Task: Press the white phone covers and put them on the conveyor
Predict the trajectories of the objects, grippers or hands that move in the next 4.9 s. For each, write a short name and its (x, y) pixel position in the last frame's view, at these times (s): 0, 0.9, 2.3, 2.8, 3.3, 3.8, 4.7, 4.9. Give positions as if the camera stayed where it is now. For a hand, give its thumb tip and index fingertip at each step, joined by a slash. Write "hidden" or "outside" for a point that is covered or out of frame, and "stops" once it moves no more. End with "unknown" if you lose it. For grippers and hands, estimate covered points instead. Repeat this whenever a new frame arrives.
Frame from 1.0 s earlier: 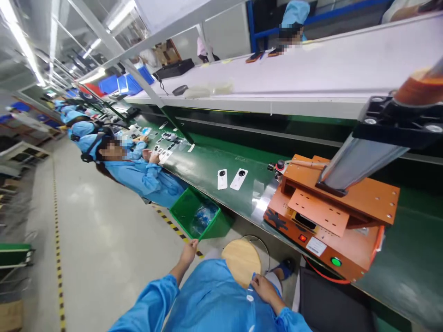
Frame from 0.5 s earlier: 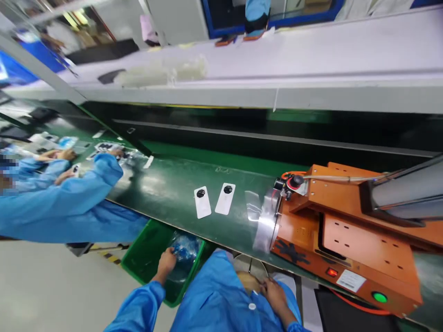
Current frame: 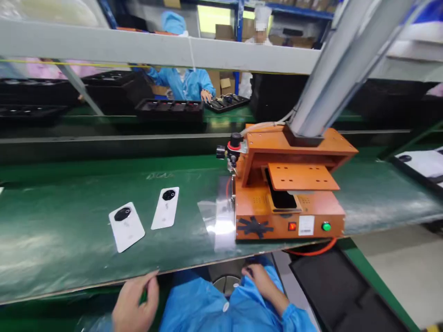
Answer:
white phone cover: hidden (292, 197) (361, 274) (360, 267) stops
white phone cover: (165, 207) (165, 207) (165, 207) (165, 207) (173, 201) (170, 205) (182, 221) (181, 235)
left hand: (151, 283)/(152, 276) (187, 246)/(189, 241) unknown
right hand: (244, 269)/(244, 272) (296, 188)/(298, 186) (366, 286)/(378, 294) unknown

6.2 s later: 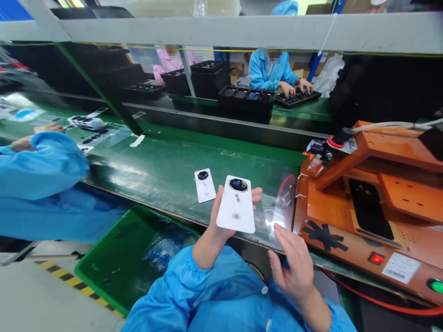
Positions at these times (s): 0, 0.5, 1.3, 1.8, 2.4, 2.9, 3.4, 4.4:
white phone cover: (236, 204) (226, 197) (240, 210) (237, 208) (237, 208) (237, 208) (241, 217) (246, 219)
small clear protective film: (267, 202) (267, 202) (267, 202) (267, 202) (269, 202) (271, 203) (260, 201) (243, 205)
left hand: (222, 184)/(254, 188) (213, 178)/(247, 177) (238, 204)/(236, 196) (261, 201)/(263, 192) (263, 199)/(267, 202) (271, 212)/(272, 193) (243, 242)/(240, 219) (248, 246)/(240, 219)
right hand: (271, 250)/(273, 232) (273, 257)/(271, 242) (280, 258)/(272, 247) (280, 263)/(273, 249) (268, 198)/(267, 201) (280, 207)/(280, 210) (258, 197)/(260, 202) (247, 202)/(247, 206)

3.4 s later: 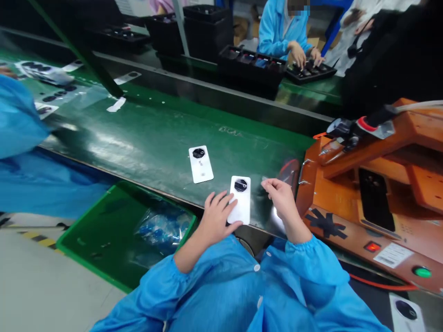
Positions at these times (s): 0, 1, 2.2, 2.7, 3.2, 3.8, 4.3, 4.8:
white phone cover: (239, 200) (244, 202) (244, 202) (245, 202) (390, 218) (386, 201) (393, 211) (403, 223)
small clear protective film: (263, 185) (242, 189) (241, 188) (245, 188) (375, 197) hidden hidden hidden
left hand: (241, 225)/(239, 203) (246, 230)/(239, 203) (246, 229)/(239, 203) (242, 228)/(239, 205) (236, 214)/(238, 201) (236, 211)/(237, 202) (236, 211)/(237, 202) (258, 212)/(258, 197)
right hand: (262, 181)/(263, 186) (247, 185)/(246, 190) (248, 186)/(247, 189) (243, 227)/(237, 212) (392, 252)/(385, 229) (379, 222)/(366, 207) unknown

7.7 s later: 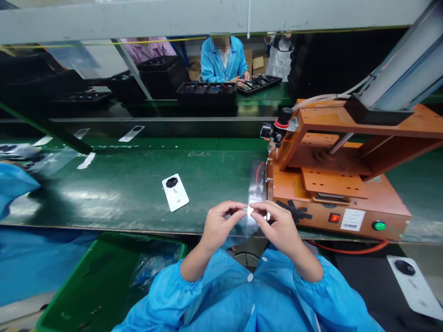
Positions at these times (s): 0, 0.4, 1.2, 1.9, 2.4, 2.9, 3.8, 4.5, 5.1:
white phone cover: (175, 192) (175, 192) (175, 192) (193, 198) (224, 217) stops
small clear protective film: (249, 211) (246, 215) hidden hidden (226, 199) (224, 205) (234, 207) (223, 205) (224, 205)
left hand: (244, 212)/(246, 208) (244, 217)/(244, 216) (118, 251)/(115, 253) (202, 213)/(201, 206) (231, 248)/(225, 222) (234, 246)/(226, 221) (231, 249)/(225, 222) (233, 245)/(226, 221) (232, 245)/(224, 220)
right hand: (254, 213)/(249, 207) (254, 218)/(246, 216) (229, 215)/(232, 219) (226, 207)/(229, 212) (224, 192)/(229, 197) (223, 198)/(225, 203) (231, 206)/(238, 212) (224, 199)/(226, 204) (226, 196)/(227, 201)

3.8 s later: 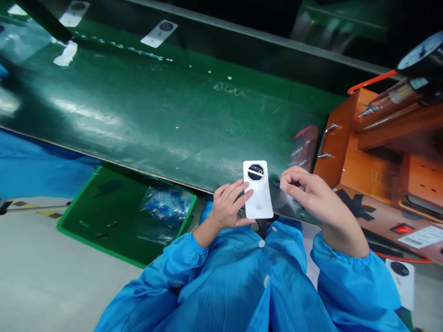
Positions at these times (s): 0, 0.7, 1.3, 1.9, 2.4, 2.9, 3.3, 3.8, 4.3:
white phone cover: (258, 189) (257, 189) (257, 189) (257, 189) (258, 189) (294, 215) outside outside outside
small clear protective film: (276, 183) (254, 172) (254, 172) (253, 172) (255, 172) (284, 195) (399, 262) outside hidden
left hand: (255, 223)/(253, 192) (255, 218)/(253, 192) (256, 218)/(254, 191) (255, 218)/(252, 192) (255, 217)/(253, 191) (254, 219)/(259, 190) (337, 195)/(330, 189) outside outside/(439, 189)
right hand: (281, 184)/(285, 193) (260, 166)/(260, 173) (260, 163)/(260, 169) (261, 164)/(260, 169) (268, 202)/(259, 184) (291, 235)/(285, 222) outside outside (442, 240)/(435, 221)

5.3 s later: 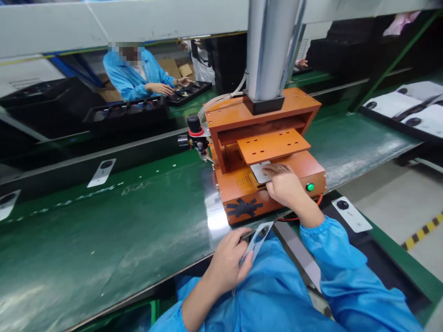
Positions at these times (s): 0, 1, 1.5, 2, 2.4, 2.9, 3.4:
white phone cover: (258, 243) (281, 255) (318, 231) (341, 216) stops
small clear protective film: hidden hidden hidden (214, 213) (189, 217) (186, 223) (185, 220)
left hand: (250, 252)/(249, 256) (271, 263)/(276, 257) (197, 249)/(198, 242) (211, 231)/(210, 216) (196, 239)/(192, 228) (190, 248)/(188, 239) (191, 243)/(189, 240)
right hand: (271, 182)/(262, 171) (285, 258)/(280, 246) unknown

